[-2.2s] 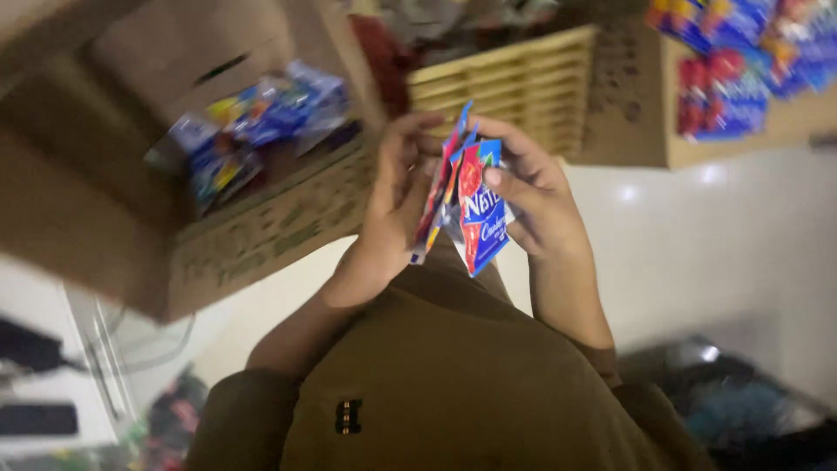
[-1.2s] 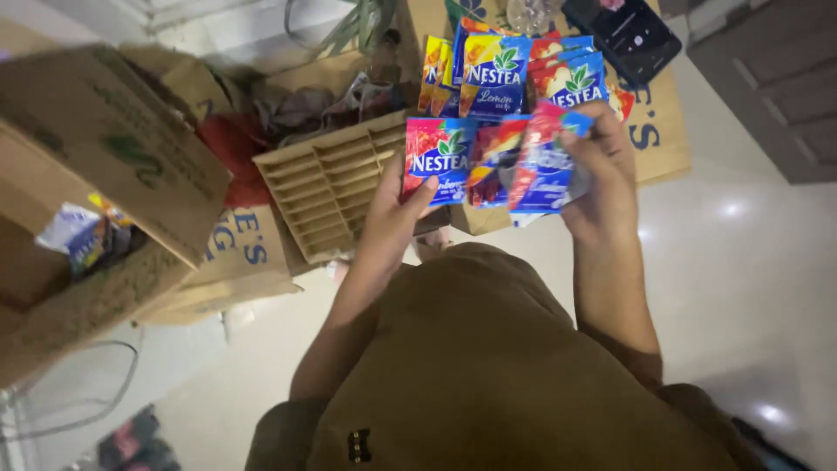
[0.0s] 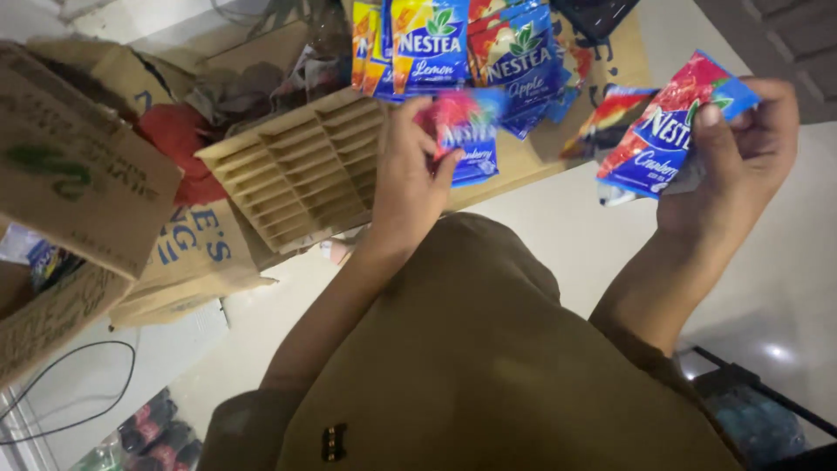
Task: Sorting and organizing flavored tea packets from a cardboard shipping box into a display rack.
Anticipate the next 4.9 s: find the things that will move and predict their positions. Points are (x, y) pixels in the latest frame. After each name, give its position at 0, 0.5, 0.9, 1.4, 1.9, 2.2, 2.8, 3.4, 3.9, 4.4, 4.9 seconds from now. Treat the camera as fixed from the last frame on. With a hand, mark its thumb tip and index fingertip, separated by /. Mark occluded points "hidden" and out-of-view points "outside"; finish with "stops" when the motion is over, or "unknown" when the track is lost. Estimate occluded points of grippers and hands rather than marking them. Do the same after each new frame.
Silver Swan cardboard box: (72, 209) (72, 209) (72, 209) (72, 209) (72, 209) (72, 209) (72, 209) (72, 209) (72, 209) (58, 194) outside
Nestea cranberry packet: (670, 128) (478, 106) (441, 116) (472, 123) (472, 123) (472, 123) hidden hidden hidden hidden hidden
Nestea apple packet: (604, 120) (418, 132) (356, 132) (407, 64) (516, 10) (523, 9) (537, 7) stops
Nestea cranberry packet: (625, 187) (500, 171) (541, 127) (602, 61) (604, 50) (533, 41) (491, 106) (504, 87) stops
left hand: (459, 153)/(423, 101) (400, 137)/(403, 117) (325, 136)/(311, 119) (415, 98)/(347, 21) (536, 11)/outside (522, 36)/(507, 17) (475, 120)/(465, 93) (342, 193)/(324, 170) (14, 382)/outside (3, 381)/outside outside
right hand: (700, 113)/(720, 120) (483, 89)/(499, 70) (424, 97)/(449, 49) (576, 75)/(605, 9) (599, 93)/(608, 109) (598, 52)/(647, 36) (531, 103)/(533, 68) (441, 138)/(437, 125) (61, 287)/(42, 293) (92, 269)/(62, 281) (85, 265)/(69, 288)

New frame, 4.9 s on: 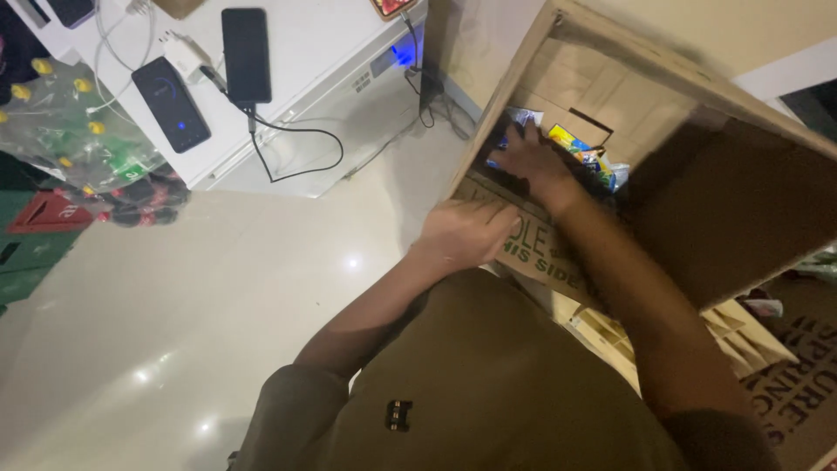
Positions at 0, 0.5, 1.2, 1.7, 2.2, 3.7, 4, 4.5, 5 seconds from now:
Silver Swan cardboard box: (641, 164) (647, 185) (589, 181) stops
Nestea cranberry packet: hidden hidden hidden hidden hidden outside (531, 462) (651, 443) outside
Nestea lemon packet: hidden (556, 166) (639, 250) (632, 311) (710, 439) hidden hidden (606, 419) (710, 438)
Nestea lemon packet: hidden (549, 133) (722, 268) (720, 377) outside (565, 466) (540, 450) (583, 431) (710, 464)
Nestea apple packet: hidden hidden hidden hidden hidden (532, 468) (507, 452) (588, 456) (678, 462)
Nestea apple packet: hidden hidden (687, 273) (668, 358) outside outside outside (567, 460) outside
left hand: (515, 221)/(506, 218) (514, 231)/(505, 227) (613, 261)/(619, 215) (621, 320)/(644, 277) (691, 432)/(721, 404) outside/(553, 459) outside/(522, 452) (572, 465)/(570, 417) outside/(693, 451)
right hand: (524, 172)/(488, 159) (554, 166)/(531, 137) (708, 279)/(720, 241) (699, 376)/(718, 355) outside outside/(577, 444) (541, 467)/(546, 438) (643, 451)/(629, 436) outside

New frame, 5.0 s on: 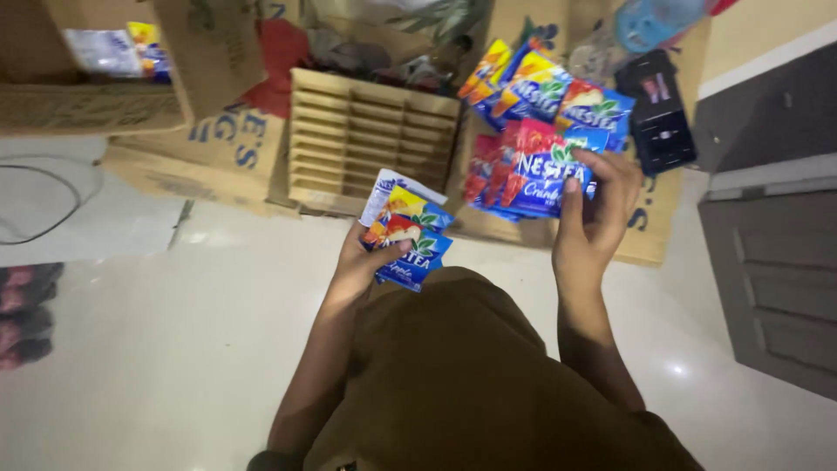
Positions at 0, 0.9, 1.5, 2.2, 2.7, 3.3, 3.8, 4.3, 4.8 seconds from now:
Nestea cranberry packet: (549, 167) (559, 85) stops
Nestea lemon packet: (396, 191) (809, 114) (595, 75) (554, 53) (689, 49) (637, 31) stops
Nestea lemon packet: (412, 213) (490, 180) (474, 146) (455, 136) (454, 126) (523, 135) (627, 65) (593, 67) (593, 67)
Nestea apple packet: (386, 232) hidden hidden (417, 161) (414, 147) (462, 154) (467, 134) (504, 170) (600, 126)
Nestea apple packet: (411, 255) (448, 227) (443, 206) (426, 197) (423, 189) (466, 202) (449, 195) (465, 222) (440, 195)
left hand: (407, 244)/(401, 214) (469, 213)/(461, 177) (457, 182)/(446, 149) (434, 171)/(423, 136) (438, 162)/(426, 129) (483, 181)/(470, 153) (457, 173)/(452, 142) (472, 201)/(468, 169) (449, 167)/(449, 141)
right hand: (562, 183)/(568, 165) (772, 155)/(816, 148) (606, 136)/(586, 93) (541, 90)/(558, 42) (691, 67)/(745, 38) (568, 147)/(576, 125) (641, 81)/(683, 54) (550, 176)/(552, 164) (633, 136)/(663, 105)

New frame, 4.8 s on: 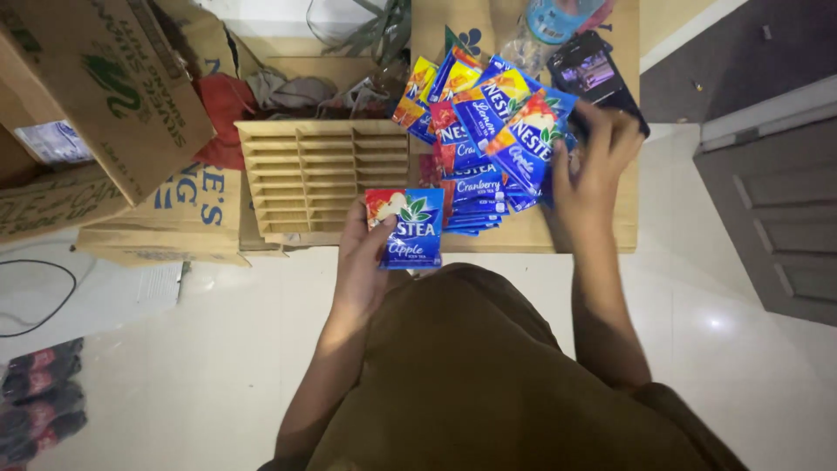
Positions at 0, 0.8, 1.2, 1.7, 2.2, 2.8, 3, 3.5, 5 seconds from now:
Silver Swan cardboard box: (92, 111) (92, 111) (92, 111) (92, 111) (92, 111) (81, 155) (101, 151) (130, 135) outside
Nestea apple packet: (404, 228) (567, 138) (490, 156) stops
bunch of Nestea lemon packets: hidden hidden hidden hidden hidden (123, 165) (159, 179) (158, 152) (78, 138)
left hand: (388, 216)/(385, 188) (416, 188)/(413, 175) (405, 205)/(401, 193) (265, 254)/(258, 246) (32, 302)/(24, 300) (109, 263)/(91, 236) (99, 245)/(82, 215) (92, 144)/(69, 122) outside
right hand: (564, 143)/(583, 109) (605, 168)/(607, 154) (504, 192)/(497, 180) (313, 263)/(295, 262) (113, 267)/(82, 273) (117, 167)/(117, 123) (136, 156)/(140, 122) (154, 155)/(147, 108) (87, 146)/(97, 126)

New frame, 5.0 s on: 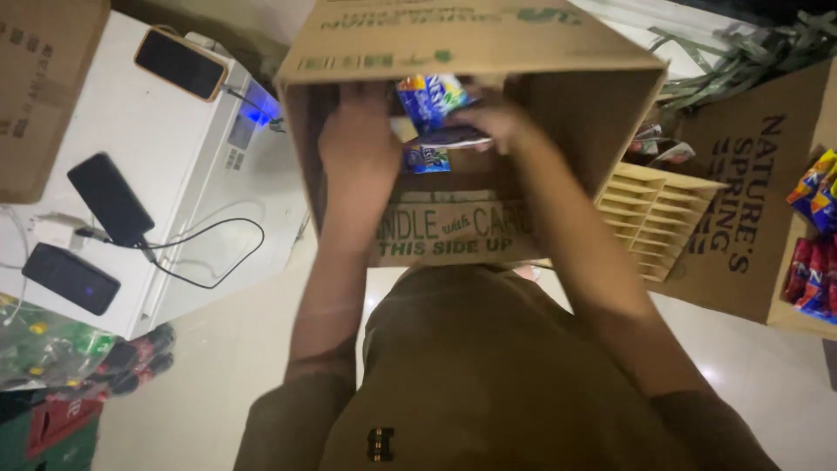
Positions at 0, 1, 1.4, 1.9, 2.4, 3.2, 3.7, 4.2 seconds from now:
bunch of Nestea lemon packets: (403, 131) (420, 172) (460, 213) (552, 311) (714, 327) (676, 335) (492, 366) (375, 468)
bunch of Nestea lemon packets: (438, 111) (424, 112) (481, 127) (654, 325) (822, 388) (701, 335) hidden hidden
Nestea lemon packet: hidden hidden hidden (720, 307) outside (812, 309) (540, 344) outside
left hand: (385, 127)/(382, 77) (424, 166)/(403, 153) (458, 210)/(453, 191) (546, 308)/(540, 288) (716, 311)/(717, 297) (695, 337)/(686, 294) (496, 363)/(488, 331) (352, 470)/(338, 452)
right hand: (450, 124)/(453, 103) (426, 131)/(429, 113) (494, 123)/(498, 85) (694, 303)/(733, 297) outside (801, 328)/(805, 304) (574, 383)/(564, 333) (363, 470)/(324, 460)

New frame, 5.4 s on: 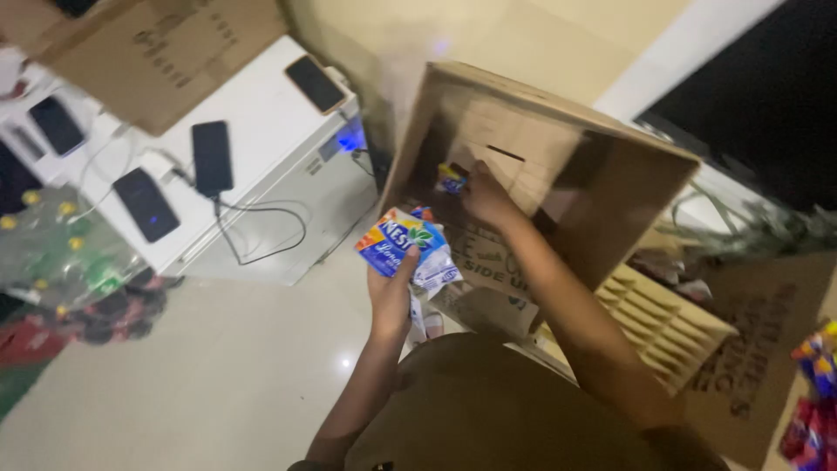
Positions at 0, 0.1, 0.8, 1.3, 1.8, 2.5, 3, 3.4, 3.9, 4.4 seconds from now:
bunch of Nestea lemon packets: (429, 264) (430, 261) (582, 363) (707, 416) (662, 421) (633, 434) (625, 439) (617, 424) (609, 416) (612, 416)
Nestea lemon packet: (396, 243) (395, 244) (579, 320) (708, 368) (655, 381) (629, 394) (635, 399) (705, 397) (710, 387) hidden
Nestea lemon packet: (454, 179) (461, 177) (724, 377) outside outside (744, 359) (736, 368) stops
left hand: (414, 250)/(401, 227) (413, 250)/(401, 232) (589, 344)/(587, 317) (725, 397)/(710, 366) (671, 402)/(657, 378) (641, 415)/(627, 392) (640, 419)/(633, 390) (625, 429)/(616, 401) (613, 421)/(609, 396) (617, 419)/(611, 391)
right hand: (468, 191)/(474, 181) (474, 194)/(479, 188) (703, 389)/(748, 370) outside (832, 469)/(836, 452) (722, 350)/(723, 329) (671, 394)/(667, 389) (745, 401)/(739, 389) (718, 398)/(727, 387) (677, 339)/(682, 327)

